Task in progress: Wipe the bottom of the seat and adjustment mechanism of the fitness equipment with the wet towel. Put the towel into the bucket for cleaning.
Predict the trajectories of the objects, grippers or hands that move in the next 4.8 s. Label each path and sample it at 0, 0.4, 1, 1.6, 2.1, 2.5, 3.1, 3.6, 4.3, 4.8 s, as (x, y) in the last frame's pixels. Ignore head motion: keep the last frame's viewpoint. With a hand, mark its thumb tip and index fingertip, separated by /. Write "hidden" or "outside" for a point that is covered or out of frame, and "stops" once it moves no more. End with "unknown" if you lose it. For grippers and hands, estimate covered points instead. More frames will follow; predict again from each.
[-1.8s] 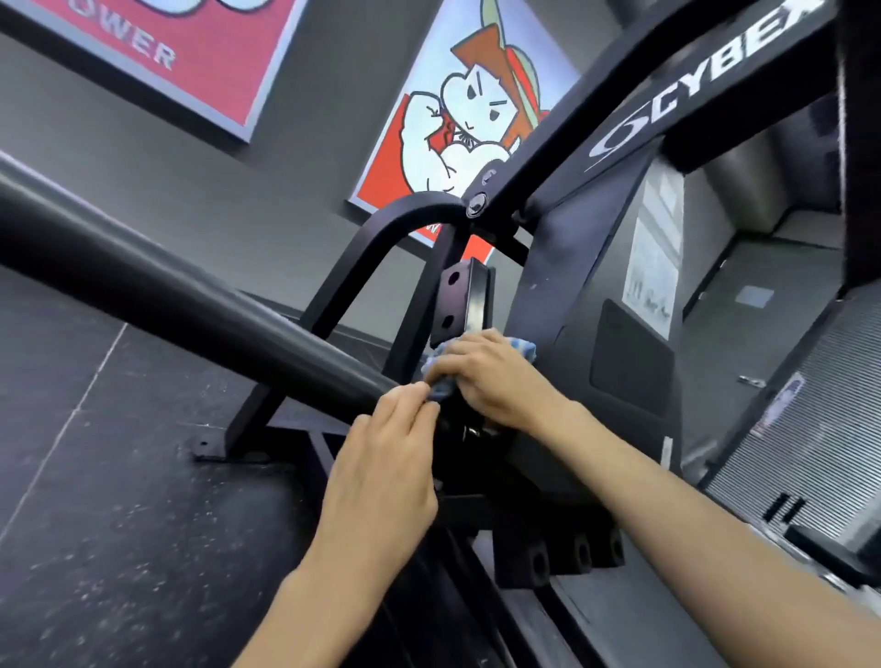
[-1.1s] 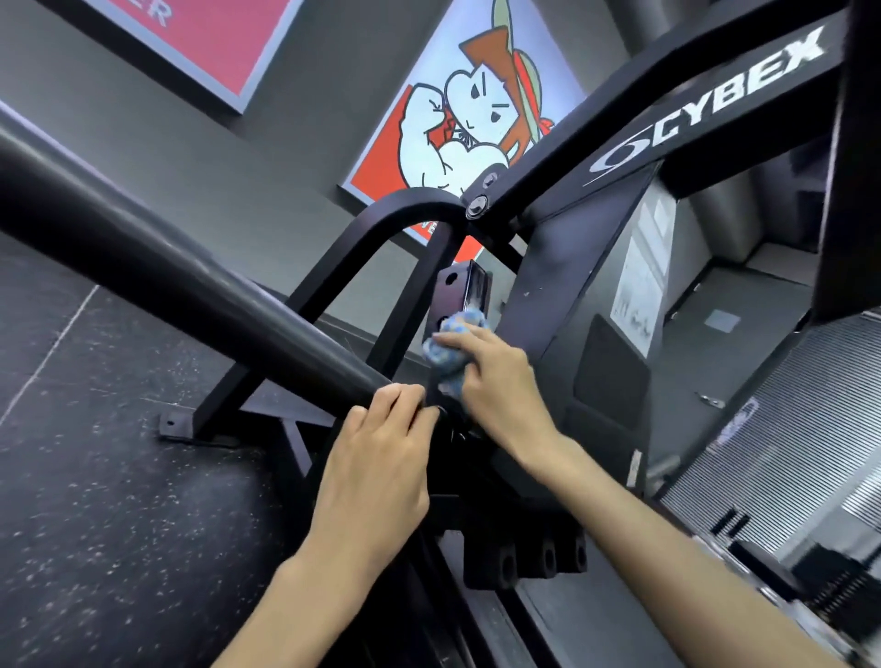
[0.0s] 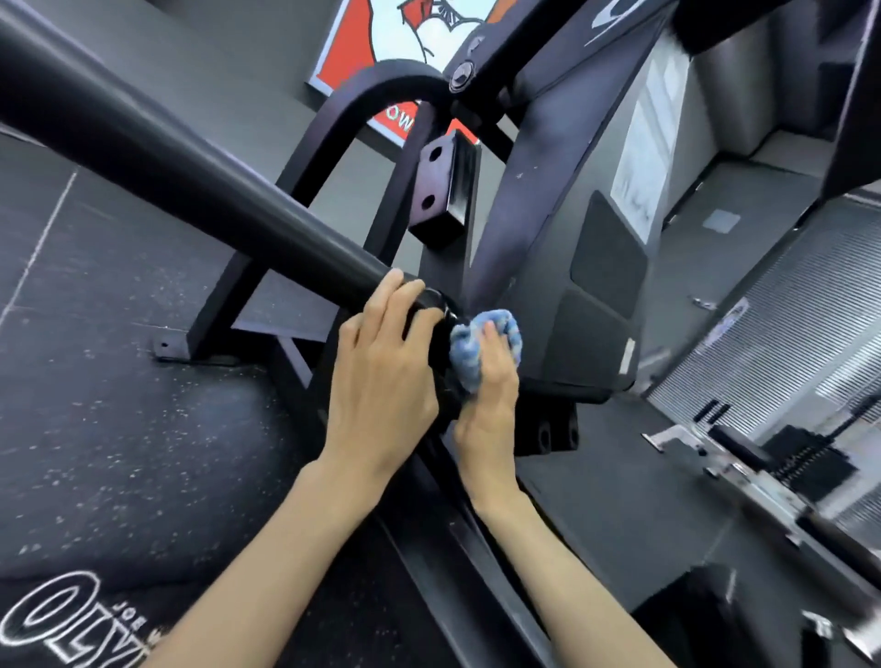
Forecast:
blue and white zigzag towel: (485, 348) (445, 405) (453, 457) (415, 471) (430, 405) (371, 423) (364, 485) (358, 482) (426, 607) (484, 490)
left hand: (406, 360)/(430, 322) (406, 398)/(421, 368) (385, 449)/(404, 403) (332, 469)/(341, 444) (334, 452)/(345, 434) (337, 438)/(352, 431) (320, 483)/(335, 475) (286, 486)/(303, 481) (403, 524)/(414, 514) (422, 532)/(447, 496)
right hand: (467, 385)/(482, 325) (431, 417)/(443, 393) (450, 476)/(427, 436) (408, 481)/(404, 441) (409, 417)/(408, 409) (363, 427)/(362, 403) (351, 498)/(345, 473) (344, 498)/(351, 455) (406, 613)/(436, 571) (482, 496)/(498, 487)

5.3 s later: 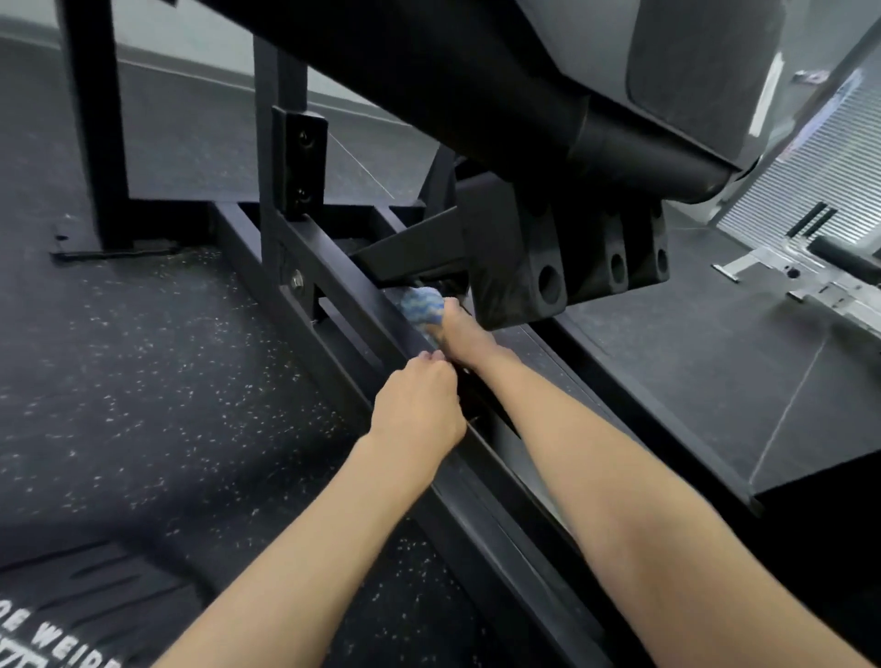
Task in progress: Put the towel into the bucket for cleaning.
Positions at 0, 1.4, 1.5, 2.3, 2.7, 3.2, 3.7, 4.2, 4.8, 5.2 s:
blue and white zigzag towel: (425, 309) (548, 335) (563, 334) (622, 379) (655, 429) (512, 483) (632, 619) outside outside (874, 622)
left hand: (449, 380)/(446, 350) (434, 422)/(443, 415) (441, 419)/(449, 415) (443, 391)/(446, 355) (436, 394)/(448, 351) (409, 468)/(414, 399) (467, 518)/(499, 442) (593, 586)/(645, 507) (626, 595)/(668, 528) (590, 586)/(634, 533)
right hand: (428, 323)/(434, 324) (534, 334)/(512, 303) (548, 358)/(524, 333) (646, 408)/(624, 361) (637, 450)/(636, 446) (504, 491)/(510, 423) (623, 667)/(621, 577) outside outside outside

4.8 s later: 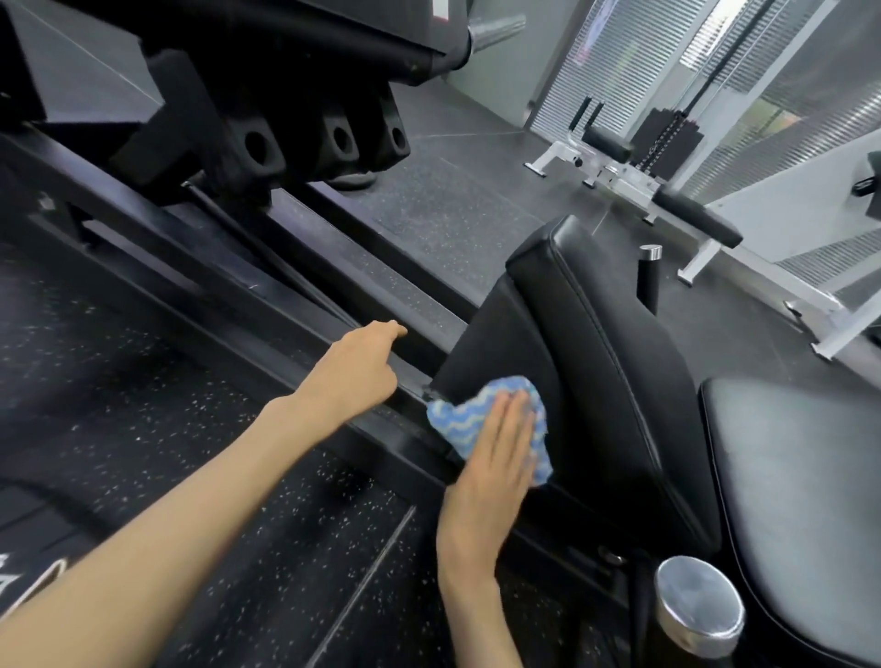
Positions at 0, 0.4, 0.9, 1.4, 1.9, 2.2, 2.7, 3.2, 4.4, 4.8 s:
blue and white zigzag towel: (491, 428) (483, 323) (385, 368) (277, 308) outside hidden hidden hidden hidden hidden
left hand: (367, 362)/(400, 320) (347, 366)/(382, 332) (260, 327)/(285, 280) (13, 176)/(23, 67) unknown
right hand: (489, 466)/(517, 396) (471, 365)/(501, 282) (369, 401)/(355, 346) (302, 279)/(302, 277) outside unknown

